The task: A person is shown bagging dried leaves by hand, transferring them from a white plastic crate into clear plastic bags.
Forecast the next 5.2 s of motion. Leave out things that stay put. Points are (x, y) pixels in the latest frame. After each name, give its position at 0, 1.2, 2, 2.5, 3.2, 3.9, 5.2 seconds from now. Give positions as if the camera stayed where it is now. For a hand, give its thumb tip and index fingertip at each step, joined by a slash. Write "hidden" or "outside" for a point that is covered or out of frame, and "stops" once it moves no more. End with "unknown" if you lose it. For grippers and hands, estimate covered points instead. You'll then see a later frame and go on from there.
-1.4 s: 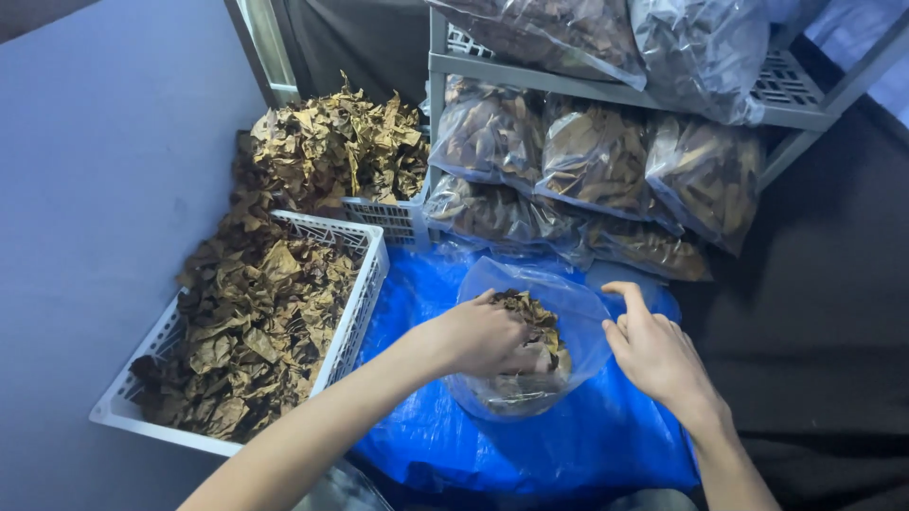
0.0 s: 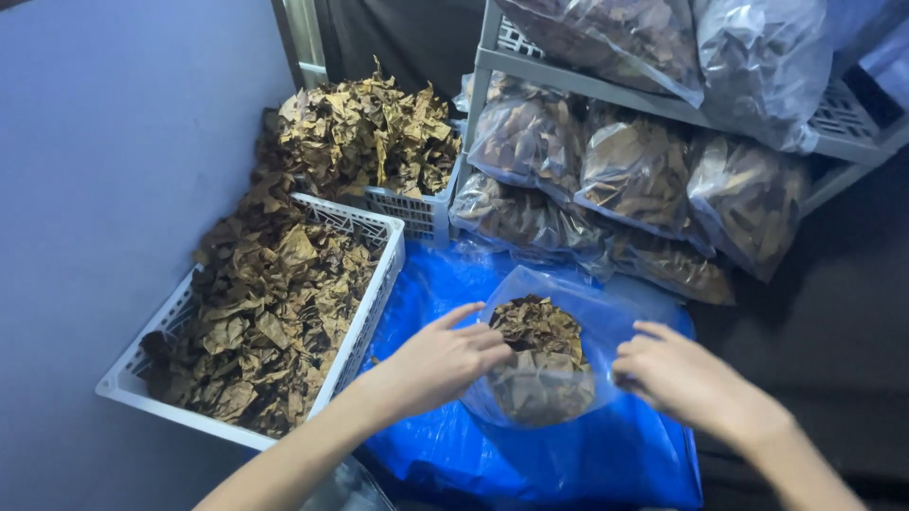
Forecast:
handful of dried leaves: hidden hidden hidden (321, 321) (311, 296) (316, 290) (557, 340)
left hand: (474, 363)/(508, 361) (365, 365)/(372, 352) (313, 359)/(294, 299) (318, 357)/(304, 307) (287, 320)/(296, 295) (271, 284)/(278, 266) (539, 340)/(549, 308)
right hand: (622, 388)/(626, 394) (507, 462)/(494, 442) (336, 346)/(317, 300) (348, 310)/(335, 300) (328, 273)/(317, 255) (335, 279)/(334, 264) (585, 348)/(576, 302)

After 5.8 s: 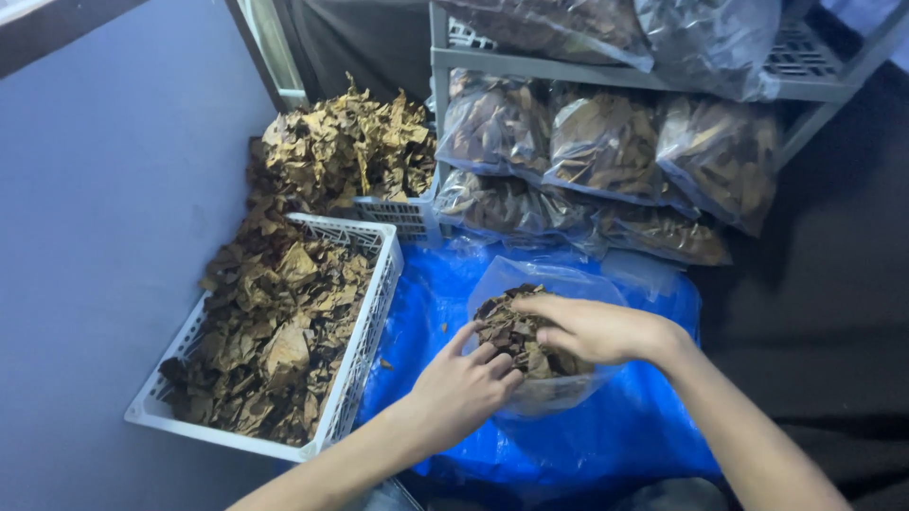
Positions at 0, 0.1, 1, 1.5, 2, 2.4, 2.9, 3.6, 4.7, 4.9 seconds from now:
clear plastic bag of dried leaves: (533, 348) (530, 349) (534, 366) (522, 359) (524, 353) (515, 357) (509, 365) (527, 350) (535, 346) (541, 343)
left hand: (500, 415)/(508, 377) (482, 393)/(502, 382) (549, 407)/(559, 402) (531, 396)/(523, 395) (574, 383)/(567, 408) (552, 388)/(579, 339) (557, 383)/(550, 329) (498, 352)/(558, 337) (473, 308)/(463, 264) (445, 286)/(449, 267)
right hand: (535, 337)/(511, 303) (534, 364)/(507, 319) (530, 382)/(494, 354) (514, 370)/(476, 346) (512, 353)/(479, 332) (587, 366)/(607, 321) (601, 343)/(592, 322) (611, 342)/(624, 307) (627, 352)/(634, 308) (671, 339)/(685, 310)

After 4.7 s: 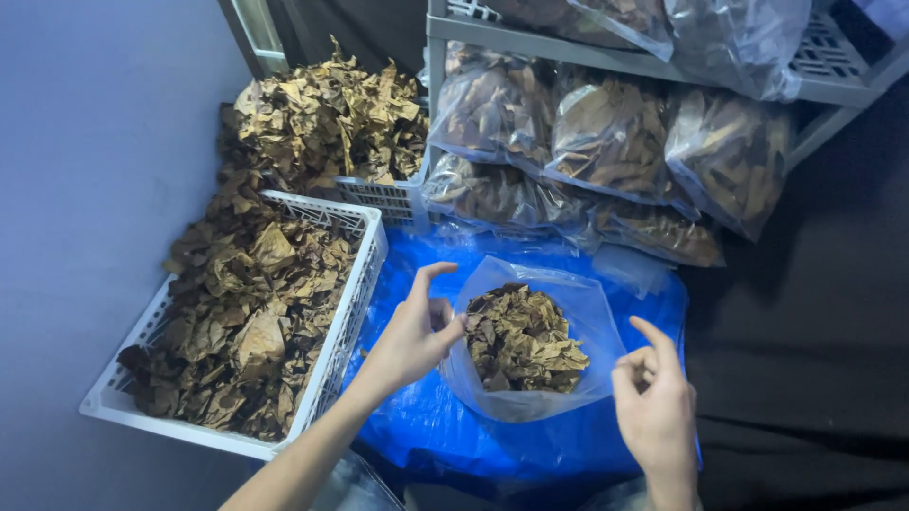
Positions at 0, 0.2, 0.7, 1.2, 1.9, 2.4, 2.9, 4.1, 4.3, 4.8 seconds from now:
handful of dried leaves: hidden hidden hidden hidden hidden (274, 344) (282, 322) (524, 329) (517, 335) hidden
left hand: (467, 316)/(458, 266) (438, 293)/(444, 270) (362, 418)/(371, 399) (285, 367)/(272, 323) (288, 378)/(273, 325) (284, 372)/(270, 328) (280, 365)/(267, 322) (491, 300)/(491, 282) (489, 298)/(492, 279) (498, 287)/(506, 282)
right hand: (626, 366)/(635, 320) (676, 359)/(692, 328) (462, 458)/(454, 454) (312, 342)/(303, 312) (321, 338)/(303, 329) (286, 354)/(279, 322) (295, 303)/(291, 290) (551, 328)/(529, 301) (547, 332)/(520, 295) (496, 369)/(489, 326)

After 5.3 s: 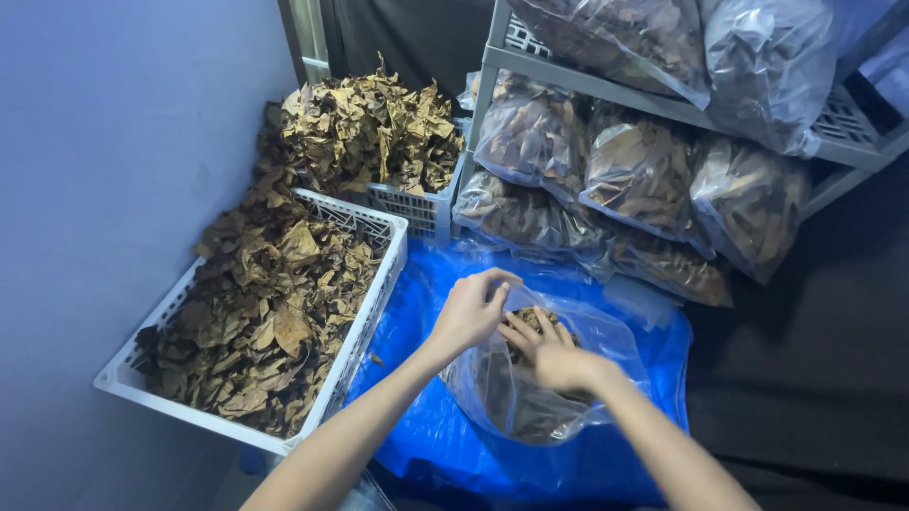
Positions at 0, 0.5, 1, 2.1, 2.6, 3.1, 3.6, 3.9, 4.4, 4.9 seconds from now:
clear plastic bag of dried leaves: (537, 372) (548, 377) (534, 362) (532, 373) (533, 378) (526, 394) (518, 405) (527, 385) (530, 385) (530, 395)
left hand: (506, 289)/(521, 280) (569, 305)/(576, 306) (514, 257)/(546, 237) (485, 392)/(502, 293) (486, 331)/(484, 329) (512, 383)/(534, 347) (488, 335)/(460, 321) (487, 323)/(485, 344) (492, 320)/(497, 336) (480, 320)/(468, 353)
right hand: (515, 371)/(501, 327) (499, 395)/(511, 346) (523, 399)/(520, 308) (612, 396)/(611, 345) (647, 376)/(648, 374) (565, 402)/(563, 361) (611, 377)/(593, 375) (611, 384)/(613, 370) (615, 360)/(600, 364) (624, 370)/(606, 379)

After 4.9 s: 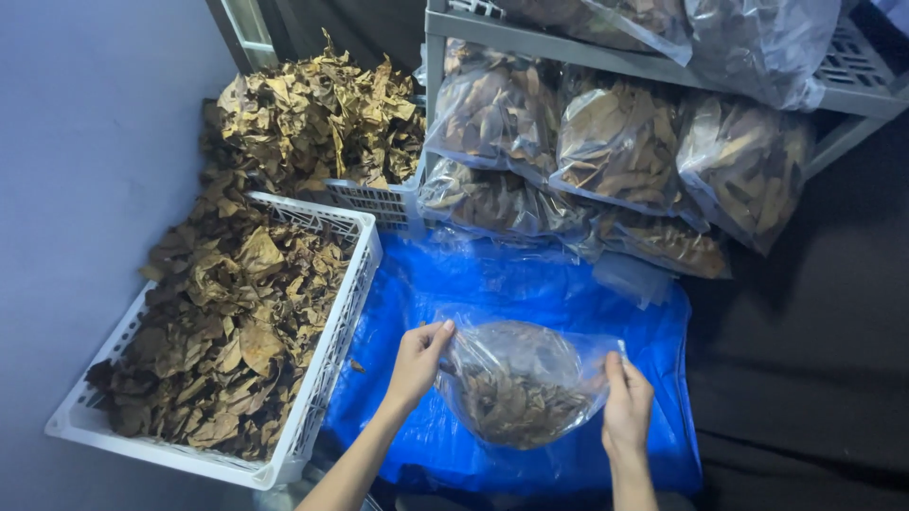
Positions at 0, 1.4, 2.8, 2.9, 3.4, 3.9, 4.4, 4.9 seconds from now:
clear plastic bag of dried leaves: (521, 383) (535, 377) (661, 381) (661, 383) (660, 369) (667, 375) stops
left hand: (452, 320)/(441, 357) (512, 426)/(500, 342) (663, 330)/(610, 325) (663, 332)/(612, 326) (641, 409)/(614, 361) (631, 435)/(611, 381) (566, 418)/(562, 385) (472, 327)/(474, 306)
right hand: (614, 355)/(596, 365) (564, 423)/(603, 373) (683, 395)/(724, 378) (676, 397)/(718, 382) (678, 410)/(718, 393) (640, 433)/(682, 404) (621, 427)/(664, 397) (506, 304)/(501, 279)

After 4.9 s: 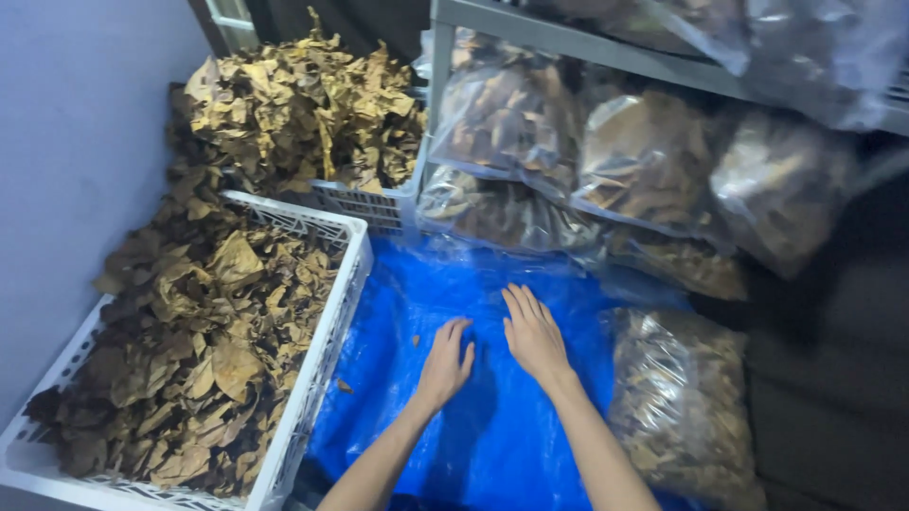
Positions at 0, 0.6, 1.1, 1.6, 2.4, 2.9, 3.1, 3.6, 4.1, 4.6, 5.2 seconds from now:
empty clear plastic bag: (504, 261) (486, 255) (499, 277) (538, 371) (505, 423) (473, 413) (472, 418) (477, 403) (480, 406) (482, 410) (477, 495)
left hand: (471, 345)/(473, 322) (477, 301)/(473, 268) (455, 265)/(474, 270) (492, 252)/(502, 242) (383, 353)/(387, 376) (430, 405)/(422, 365) (461, 431)/(456, 389) (444, 404)/(441, 366) (410, 392)/(436, 362) (376, 436)/(360, 411) outside/(435, 505)
right hand: (508, 321)/(504, 293) (489, 264)/(479, 250) (497, 318)/(493, 312) (520, 464)/(521, 469) (605, 444)/(638, 416) (553, 389)/(577, 370) (517, 400)/(534, 366) (502, 416)/(519, 381) (563, 412)/(591, 392) (498, 445)/(518, 407) outside

